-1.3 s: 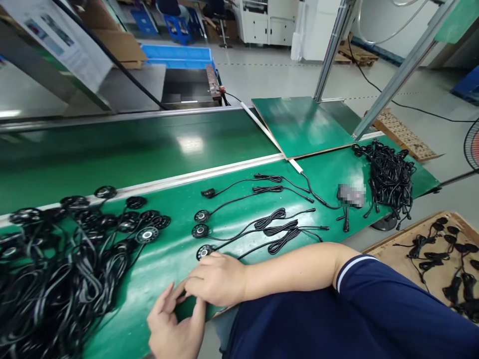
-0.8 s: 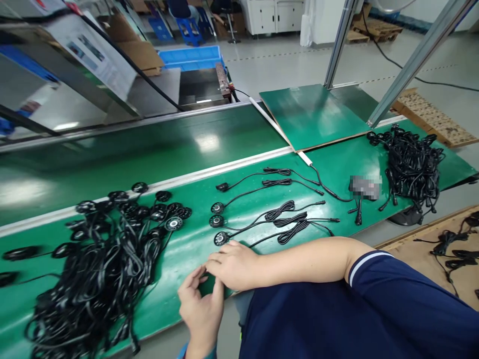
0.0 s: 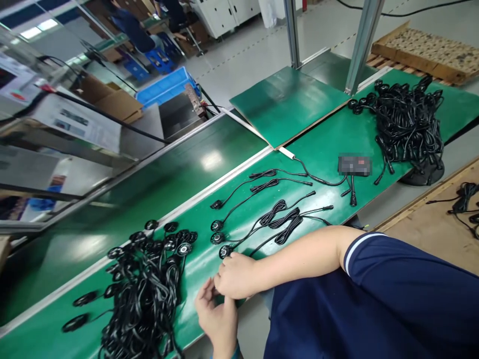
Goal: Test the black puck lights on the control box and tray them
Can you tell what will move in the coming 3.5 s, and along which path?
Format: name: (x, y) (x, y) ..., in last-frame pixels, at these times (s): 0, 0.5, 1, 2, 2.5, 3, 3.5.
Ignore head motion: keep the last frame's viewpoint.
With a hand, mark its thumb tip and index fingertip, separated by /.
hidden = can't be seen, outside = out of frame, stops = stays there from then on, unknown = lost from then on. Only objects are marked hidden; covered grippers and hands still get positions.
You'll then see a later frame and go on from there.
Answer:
black puck light with cable: (218, 286) (226, 275) (224, 277) (224, 277) (224, 277) (239, 262) (238, 264)
left hand: (231, 285)/(209, 282) (228, 281)/(208, 280) (301, 251)/(303, 237) (331, 204)/(331, 203) (342, 201)/(338, 202) (346, 202)/(342, 202) (210, 248)/(199, 248)
right hand: (224, 286)/(228, 282) (242, 263)/(247, 255) (344, 196)/(338, 193) (341, 198)/(339, 199) (345, 196)/(341, 199) (345, 197)/(343, 199) (337, 193)/(333, 193)

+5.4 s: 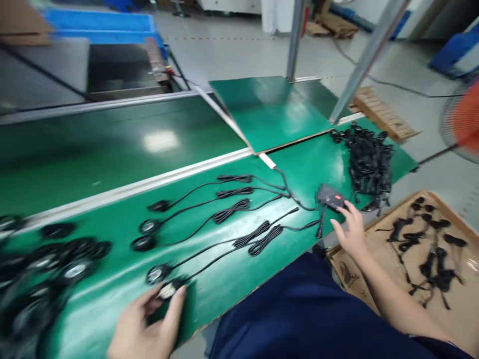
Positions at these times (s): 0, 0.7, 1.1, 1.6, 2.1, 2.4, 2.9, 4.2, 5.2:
black puck light with cable: (171, 289) (167, 290) (165, 292) (164, 292) (171, 289) (173, 292) (173, 292) (173, 292) (208, 284)
black puck light with cable: (157, 273) (157, 273) (157, 273) (157, 273) (157, 273) (157, 273) (157, 273) (163, 280) (197, 265)
small pale metal disc: (168, 290) (166, 289) (166, 290) (166, 290) (165, 289) (165, 288) (148, 277) (158, 279) (174, 272)
left hand: (183, 289)/(165, 286) (179, 289)/(163, 286) (178, 289)/(163, 286) (179, 289)/(164, 285) (164, 295)/(165, 294) (164, 295)/(166, 296) (146, 279)/(143, 280) (157, 289)/(156, 284) (304, 231)/(299, 238)
right hand: (336, 221)/(339, 209) (332, 220)/(339, 205) (332, 219)/(338, 206) (331, 219)/(338, 206) (333, 218)/(338, 207) (332, 219)/(339, 206) (332, 219)/(338, 207) (326, 227)/(324, 217) (316, 220)/(313, 225)

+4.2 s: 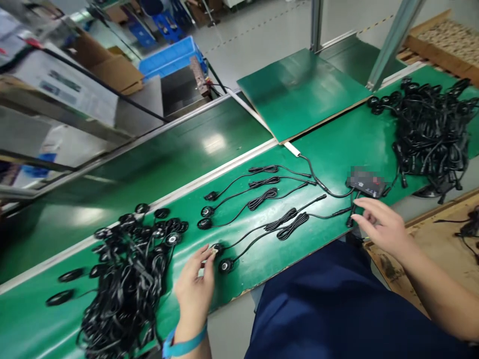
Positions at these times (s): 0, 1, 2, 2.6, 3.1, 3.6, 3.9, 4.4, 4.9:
black puck light with cable: (225, 266) (242, 259) hidden (225, 269) stops
black puck light with cable: (217, 250) (233, 243) (250, 241) (226, 242) (231, 239) (234, 237) (223, 244) stops
small pale metal disc: (214, 249) (223, 246) (223, 246) (223, 246) (228, 240) (232, 235) (220, 244) stops
black control box with connector leads: (367, 182) (365, 182) (374, 181) (371, 182) (370, 181) (388, 184) (374, 187) stops
left hand: (214, 256)/(214, 252) (333, 219)/(327, 227) (333, 202)/(333, 203) (338, 203)/(335, 206) unknown
right hand: (358, 217)/(356, 205) (346, 209)/(343, 214) (347, 202)/(338, 200) (348, 204)/(339, 200) (372, 210)/(372, 201) (373, 210)/(378, 196) (370, 206)/(377, 192) (370, 206)/(379, 194) unknown

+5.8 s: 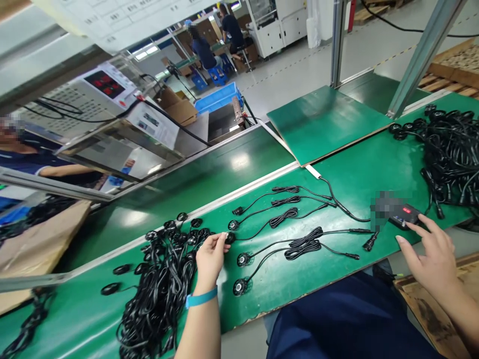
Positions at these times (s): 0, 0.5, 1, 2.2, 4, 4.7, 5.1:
black puck light with cable: (229, 237) (229, 237) (229, 237) (253, 227) hidden (245, 235) (244, 238)
small pale metal disc: (225, 235) (231, 233) (238, 231) (238, 231) hidden (245, 234) (240, 238)
black control box with connector leads: (397, 210) (398, 209) (388, 205) (398, 206) (397, 211) stops
left hand: (226, 235)/(226, 237) (261, 232)/(258, 226) (349, 238)/(343, 243) (361, 228)/(358, 233) unknown
right hand: (401, 236)/(407, 224) (377, 237)/(371, 228) (370, 233)/(368, 235) (369, 230)/(359, 226) (400, 237)/(405, 227) (398, 234)/(403, 223) (398, 232)/(404, 223)

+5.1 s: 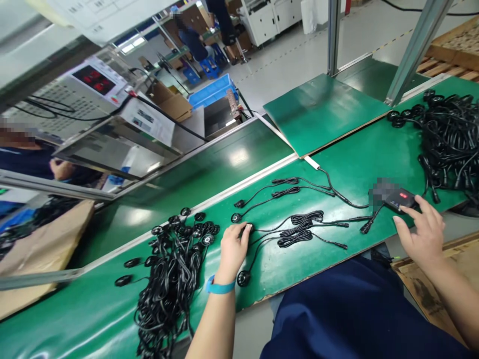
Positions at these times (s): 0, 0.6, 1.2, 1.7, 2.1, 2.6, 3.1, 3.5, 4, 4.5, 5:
black puck light with cable: (246, 229) (246, 226) (246, 226) (246, 226) (246, 226) (258, 223) (250, 219) stops
black puck light with cable: (237, 217) (237, 217) (237, 217) (237, 217) (237, 217) (237, 217) (236, 217) (251, 207) (251, 209) (249, 207) (237, 210)
small pale metal disc: (243, 228) (242, 223) (233, 216) (232, 217) (232, 218) (249, 207) stops
left hand: (249, 228)/(248, 226) (241, 227)/(242, 227) (231, 217)/(230, 218) (234, 218)/(231, 219) (236, 218)/(232, 219) (354, 227)/(349, 219) (327, 198)/(330, 197) (352, 210)/(354, 209) (355, 211)/(352, 212) (361, 211)/(355, 215) (264, 201)/(251, 199)
right hand: (394, 217)/(400, 209) (396, 217)/(400, 209) (396, 217)/(399, 210) (389, 221)/(391, 213) (366, 221)/(361, 219) (364, 221)/(363, 220) (363, 213)/(358, 212) (366, 211)/(358, 209) (370, 209)/(363, 207) (367, 210)/(360, 209) (405, 215)/(406, 208)

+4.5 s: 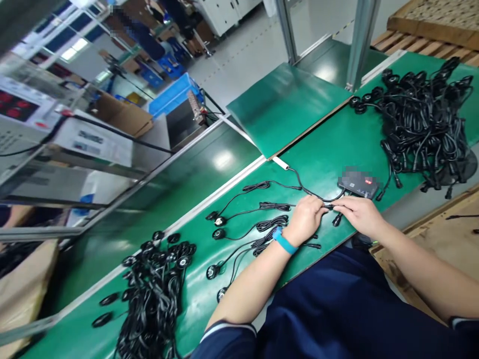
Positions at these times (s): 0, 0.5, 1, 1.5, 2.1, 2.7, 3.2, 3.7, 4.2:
black control box with connector leads: (358, 183) (362, 183) (363, 184) (361, 184) (359, 184) (361, 183) (359, 182) (361, 186) (368, 186)
left hand: (331, 208)/(327, 212) (236, 211)/(224, 211) (228, 220)/(222, 219) (228, 221)/(221, 219) (235, 220)/(225, 214) (324, 215)/(322, 210) (325, 212)/(325, 214) (325, 211)/(324, 215) (331, 212)/(329, 211)
right hand: (337, 206)/(331, 206) (372, 206)/(372, 199) (369, 206)/(370, 197) (368, 204)/(370, 195) (366, 206)/(367, 197) (372, 207)/(369, 197) (346, 214)/(340, 203) (337, 211)/(331, 209) (344, 212)/(338, 209)

